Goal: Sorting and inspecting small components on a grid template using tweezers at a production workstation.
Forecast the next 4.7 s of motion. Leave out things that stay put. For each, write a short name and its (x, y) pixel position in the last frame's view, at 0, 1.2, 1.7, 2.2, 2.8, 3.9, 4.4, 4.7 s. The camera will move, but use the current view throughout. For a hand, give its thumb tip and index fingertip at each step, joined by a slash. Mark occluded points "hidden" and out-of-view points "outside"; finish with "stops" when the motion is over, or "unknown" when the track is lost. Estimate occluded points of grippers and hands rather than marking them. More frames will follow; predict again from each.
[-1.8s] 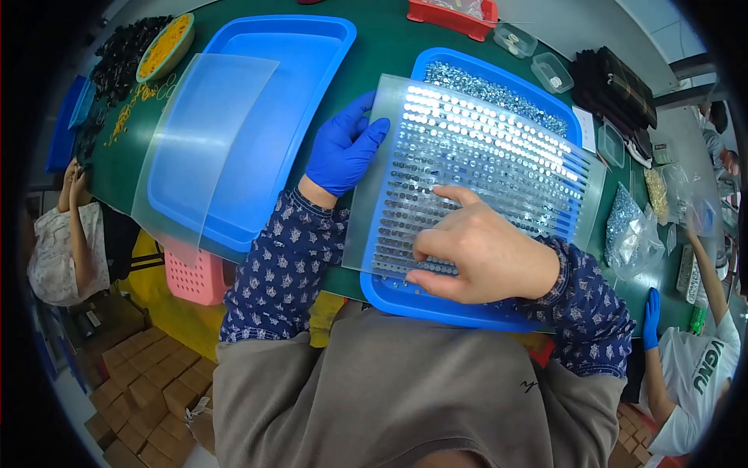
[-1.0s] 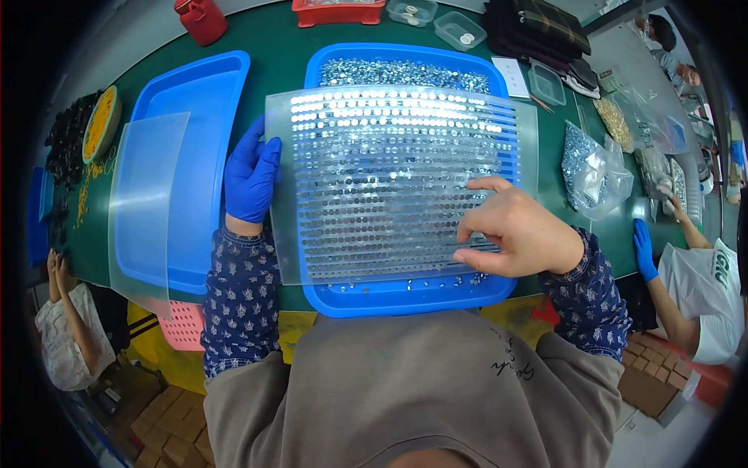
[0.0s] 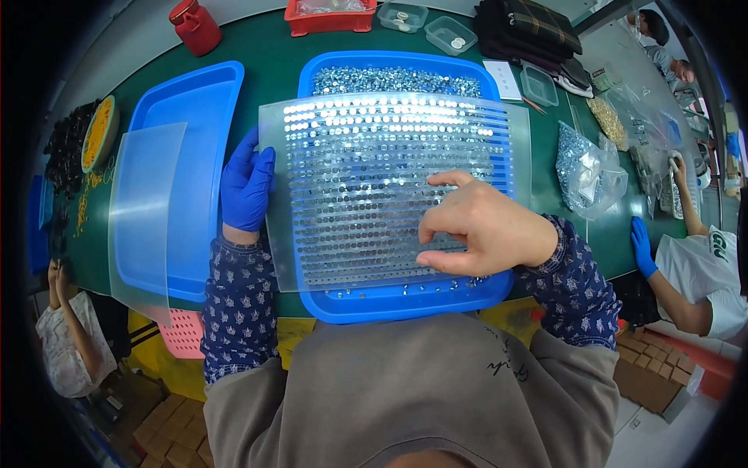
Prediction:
grooved plastic template with silver studs: (395, 188) (403, 184) (401, 182) (401, 183) (401, 183) (402, 174) stops
left hand: (271, 152)/(264, 127) (245, 149)/(243, 129) (241, 147)/(241, 128) (245, 148)/(245, 129) (246, 147)/(248, 129) (279, 149)/(270, 122) stops
right hand: (430, 261)/(437, 247) (503, 155)/(494, 151) (501, 156)/(497, 144) (502, 157)/(496, 145) (501, 158)/(498, 147) (536, 151)/(528, 137) (533, 204)/(531, 181) (434, 284)/(432, 270)

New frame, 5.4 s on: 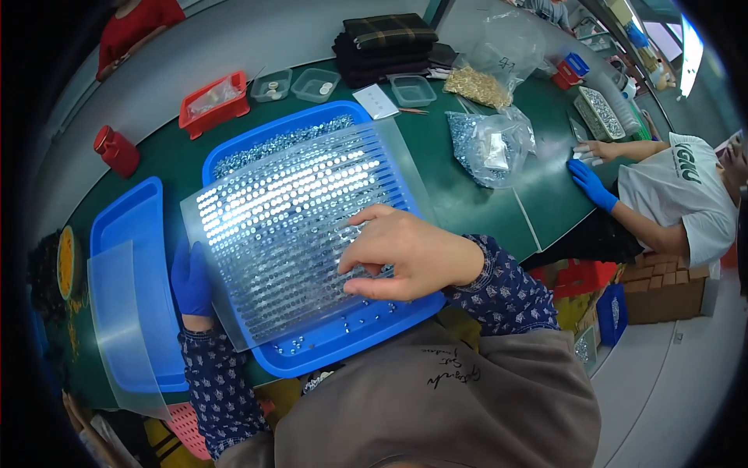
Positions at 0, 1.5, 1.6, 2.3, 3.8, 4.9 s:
right hand: (359, 290)/(359, 278) (419, 154)/(411, 149) (420, 154)/(412, 148) (417, 156)/(411, 149) (422, 156)/(414, 157) (412, 164)/(408, 158)

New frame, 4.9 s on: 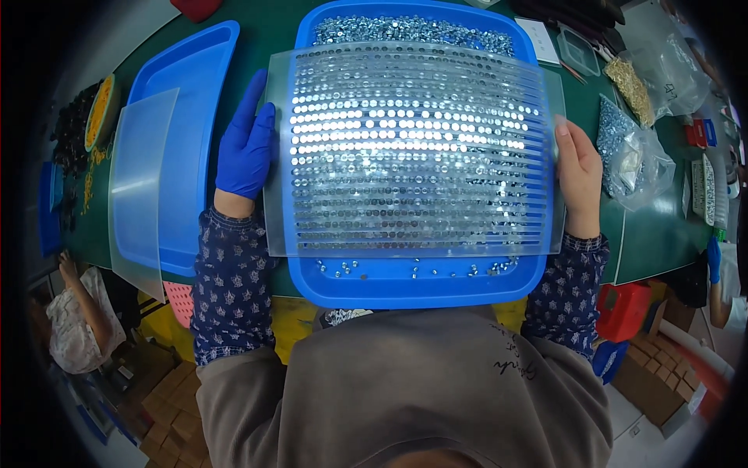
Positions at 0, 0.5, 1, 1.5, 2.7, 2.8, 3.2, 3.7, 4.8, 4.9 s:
plain translucent plastic sheet: (138, 187) (138, 187) (138, 187) (138, 187) (135, 189) (139, 187) (138, 195) (278, 142) (416, 144) (416, 144)
left hand: (274, 106)/(263, 73) (273, 111)/(262, 76) (279, 108)/(270, 76) (278, 110)/(269, 79) (129, 287)/(133, 272) (130, 278)/(132, 263) (136, 283)/(135, 269) (114, 258)/(114, 220) (250, 148)/(242, 112) (248, 153)/(247, 119)
right hand: (562, 128)/(556, 119) (568, 131)/(561, 118) (556, 130)/(551, 122) (556, 132)/(550, 124) (545, 126)/(547, 119) (545, 125)/(548, 118) (546, 127)/(550, 118) (606, 121)/(567, 89) (563, 143)/(572, 121) (577, 153)/(590, 123)

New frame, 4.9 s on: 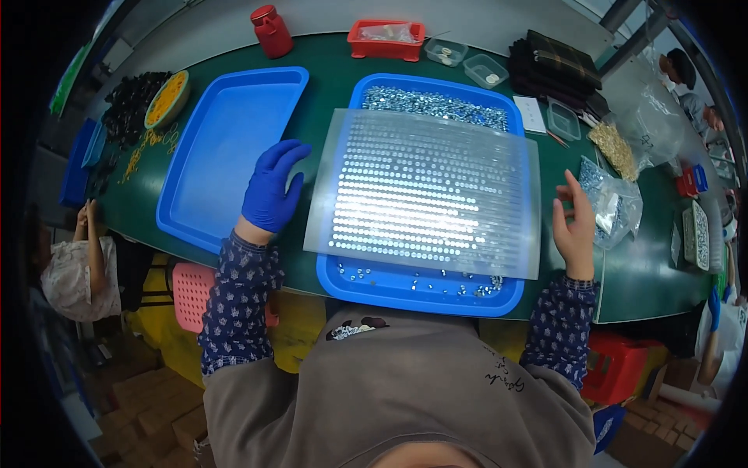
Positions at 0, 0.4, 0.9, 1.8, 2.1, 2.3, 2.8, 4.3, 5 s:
grooved plastic template with silver studs: (425, 188) (427, 193) (426, 181) (435, 192) (435, 200) (436, 203) (433, 207) (429, 221) (428, 225)
plain translucent plastic sheet: (425, 191) (424, 196) (422, 188) (433, 197) (434, 203) (434, 205) (431, 206) (429, 214) (429, 217)
left hand: (299, 174)/(306, 146) (318, 182)/(335, 171) (316, 181)/(316, 162) (343, 167)/(338, 159) (340, 173)/(333, 160) (338, 166)/(336, 152) (331, 169)/(333, 151) (328, 179)/(325, 148) (323, 175)/(325, 151)
right hand: (554, 200)/(565, 174) (536, 213)/(530, 197) (541, 202)/(535, 184) (537, 195)/(531, 187) (538, 199)/(531, 189) (541, 195)/(533, 185) (542, 193)/(535, 187) (542, 200)/(533, 193) (543, 201)/(535, 194)

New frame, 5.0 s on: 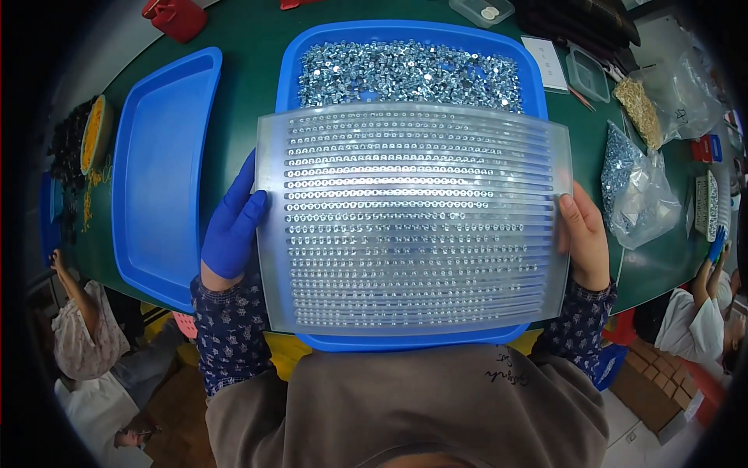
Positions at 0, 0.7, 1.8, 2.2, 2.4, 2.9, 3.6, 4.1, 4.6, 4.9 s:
left hand: (261, 196)/(259, 154) (269, 202)/(257, 153) (274, 219)/(259, 161) (276, 219)/(261, 161) (275, 220)/(258, 161) (269, 224)/(257, 168) (265, 224)/(257, 173) (266, 226)/(258, 174) (268, 224)/(257, 170) (268, 224)/(255, 168)
right hand: (566, 195)/(552, 176) (564, 198)/(552, 177) (568, 208)/(557, 186) stops

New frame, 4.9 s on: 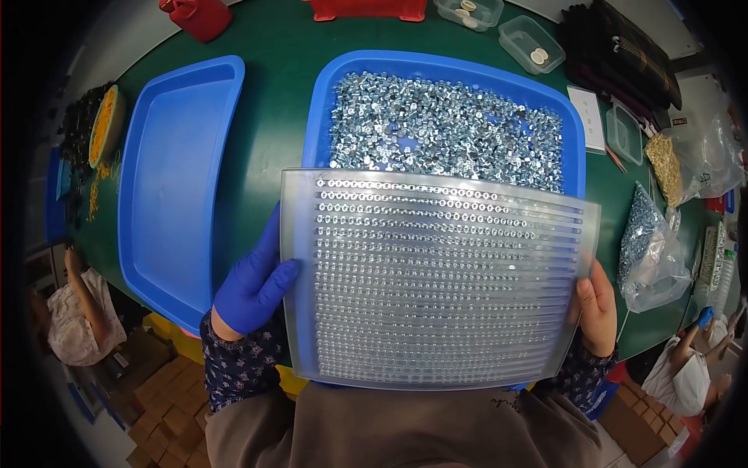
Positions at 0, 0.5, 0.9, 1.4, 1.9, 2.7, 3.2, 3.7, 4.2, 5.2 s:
left hand: (292, 267)/(281, 206) (291, 264)/(281, 204) (291, 264)/(283, 206) (290, 262)/(284, 203) (292, 259)/(284, 200) (295, 254)/(289, 202) (294, 249)/(287, 194) (291, 239)/(292, 194) (284, 235)/(285, 192) (275, 232)/(283, 193)
right hand: (585, 279)/(575, 251) (586, 275)/(576, 249) (584, 278)/(574, 251) (584, 275)/(576, 248) (587, 274)/(577, 250) (589, 267)/(576, 247) (588, 267)/(575, 244) (590, 262)/(578, 240) (584, 262)/(570, 239) (568, 265)/(556, 243)

